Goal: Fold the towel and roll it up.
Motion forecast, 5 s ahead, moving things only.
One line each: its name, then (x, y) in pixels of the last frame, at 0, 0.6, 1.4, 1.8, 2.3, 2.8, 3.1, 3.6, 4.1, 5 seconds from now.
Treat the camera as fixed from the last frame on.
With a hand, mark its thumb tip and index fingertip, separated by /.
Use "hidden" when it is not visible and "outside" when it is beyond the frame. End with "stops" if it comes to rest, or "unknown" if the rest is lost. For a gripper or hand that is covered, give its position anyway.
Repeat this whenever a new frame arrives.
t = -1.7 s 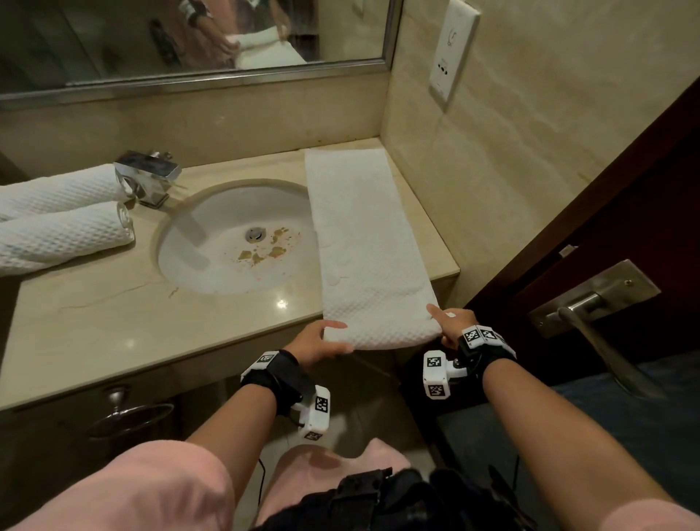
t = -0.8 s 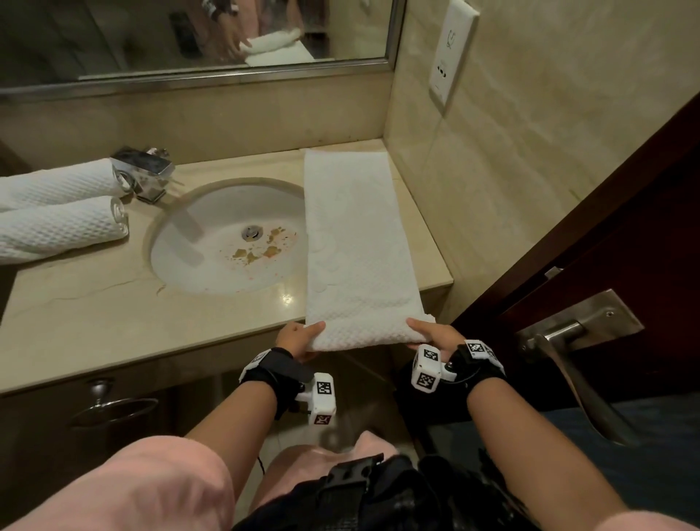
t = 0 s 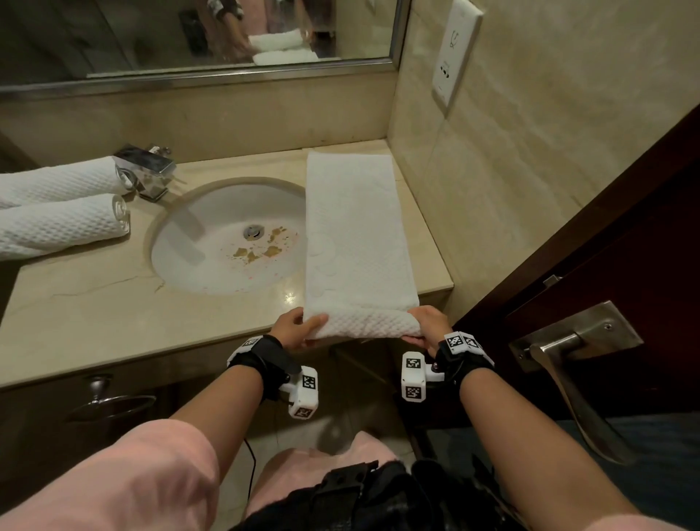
white textured towel: (358, 250) (359, 245) (357, 238) (356, 237) (356, 230) (354, 226) (355, 222) (351, 214) (352, 211) (353, 207)
left hand: (327, 316)/(318, 320) (315, 299)/(301, 320) (363, 326)/(356, 291) (352, 318)/(353, 291) (353, 308)/(350, 283) (351, 300)/(349, 277) (353, 294)/(350, 271) (358, 283)/(355, 262) (355, 271)/(356, 242) (356, 254)/(351, 230)
right hand: (407, 312)/(406, 313) (399, 297)/(411, 313) (391, 286)/(403, 307) (396, 281)/(420, 274) (366, 303)/(365, 277) (373, 297)/(360, 267) (367, 285)/(362, 274) (362, 282)/(363, 262) (353, 275)/(359, 241) (355, 260)/(361, 234)

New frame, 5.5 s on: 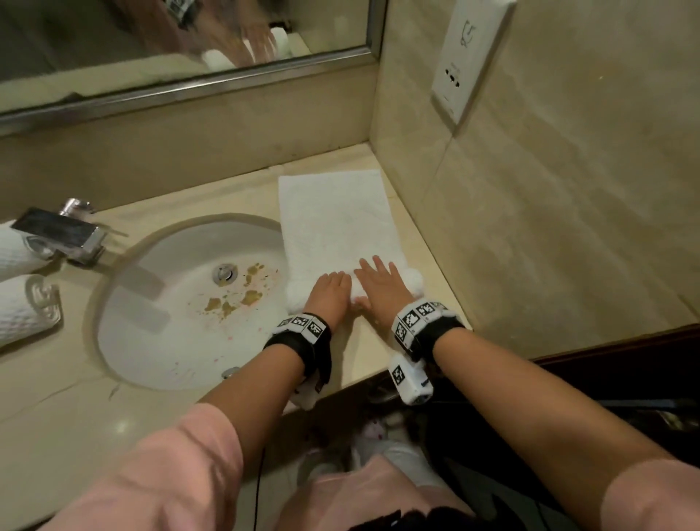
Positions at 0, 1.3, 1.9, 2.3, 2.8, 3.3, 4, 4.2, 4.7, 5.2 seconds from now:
white textured towel: (343, 242) (337, 217) (337, 212) (338, 224) (338, 222) (338, 216) (336, 211) (337, 209) stops
left hand: (354, 316)/(343, 292) (360, 292)/(344, 227) (355, 277)/(342, 221) (339, 266)/(342, 235) (339, 266)/(341, 260) (348, 258)/(340, 234) (342, 244)/(340, 220) (350, 250)/(338, 215) (334, 238)/(332, 217) (344, 239)/(331, 211)
right hand: (356, 299)/(355, 267) (350, 288)/(348, 223) (343, 278)/(350, 230) (349, 270)/(348, 243) (351, 267)/(350, 243) (355, 261)/(353, 231) (366, 249)/(352, 216) (350, 250)/(346, 209) (344, 239)/(343, 214) (356, 234)/(344, 201)

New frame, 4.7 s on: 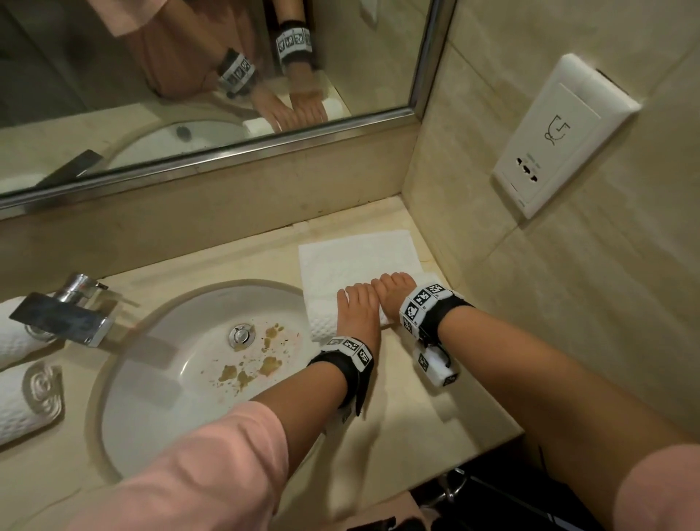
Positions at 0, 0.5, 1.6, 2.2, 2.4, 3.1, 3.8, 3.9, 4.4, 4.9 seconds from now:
white textured towel: (366, 277) (367, 274) (368, 271) (368, 262) (367, 262) (365, 256) (360, 250) (359, 249) (357, 243) (357, 237)
left hand: (366, 315)/(364, 289) (377, 314)/(362, 280) (367, 300)/(362, 267) (375, 295)/(357, 261) (379, 290)/(362, 257) (368, 282)/(359, 245) (358, 276)/(352, 236) (359, 274)/(351, 234) (357, 265)/(347, 227) (360, 258)/(348, 220)
right hand: (377, 314)/(375, 282) (391, 310)/(378, 271) (383, 304)/(380, 265) (377, 297)/(382, 252) (370, 292)/(375, 247) (367, 291)/(375, 247) (359, 274)/(364, 226) (358, 273)/(363, 226) (358, 263)/(356, 220) (386, 222)/(428, 230)

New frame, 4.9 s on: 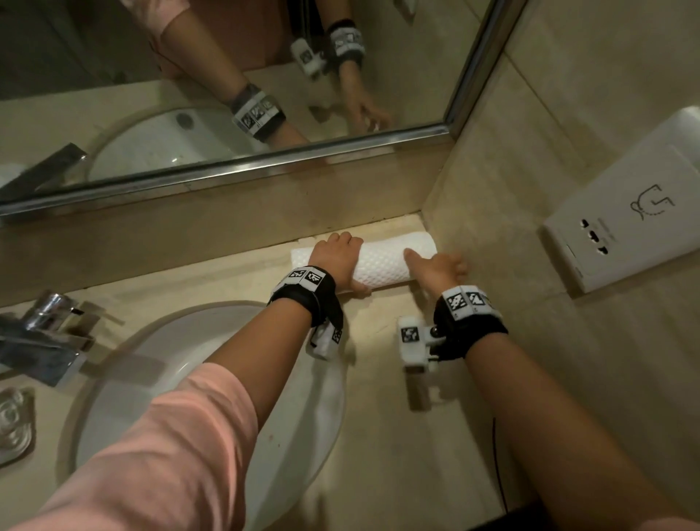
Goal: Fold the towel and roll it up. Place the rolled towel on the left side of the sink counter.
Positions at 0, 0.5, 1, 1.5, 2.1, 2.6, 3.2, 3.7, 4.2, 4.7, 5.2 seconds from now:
white textured towel: (369, 263) (361, 264) (359, 264) (361, 265) (353, 289) (229, 449) outside outside outside outside outside
left hand: (370, 289)/(360, 242) (321, 257)/(293, 241) (317, 246)/(320, 265) (321, 248)/(319, 261) (294, 264)/(298, 272) (132, 450)/(145, 447) outside outside outside outside outside
right hand: (404, 250)/(449, 259) (400, 246)/(404, 258) (396, 240)/(406, 258) (397, 246)/(403, 257) (403, 282)/(420, 294) (286, 441)/(305, 424) outside outside outside/(63, 480) outside/(4, 517) outside/(24, 419)

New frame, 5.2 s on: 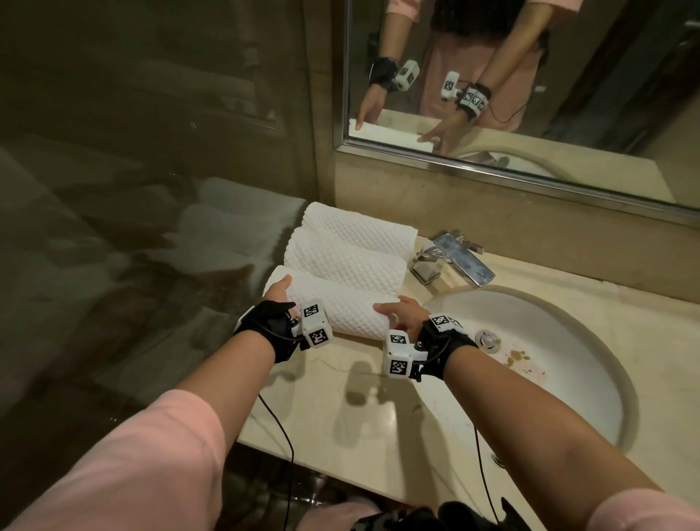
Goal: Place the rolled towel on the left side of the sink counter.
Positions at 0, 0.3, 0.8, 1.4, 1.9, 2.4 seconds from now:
right hand: (370, 307)/(395, 300) (371, 302)/(388, 299) (375, 298)/(384, 302) (376, 295)/(387, 307) (377, 294)/(393, 281) (372, 297)/(397, 289)

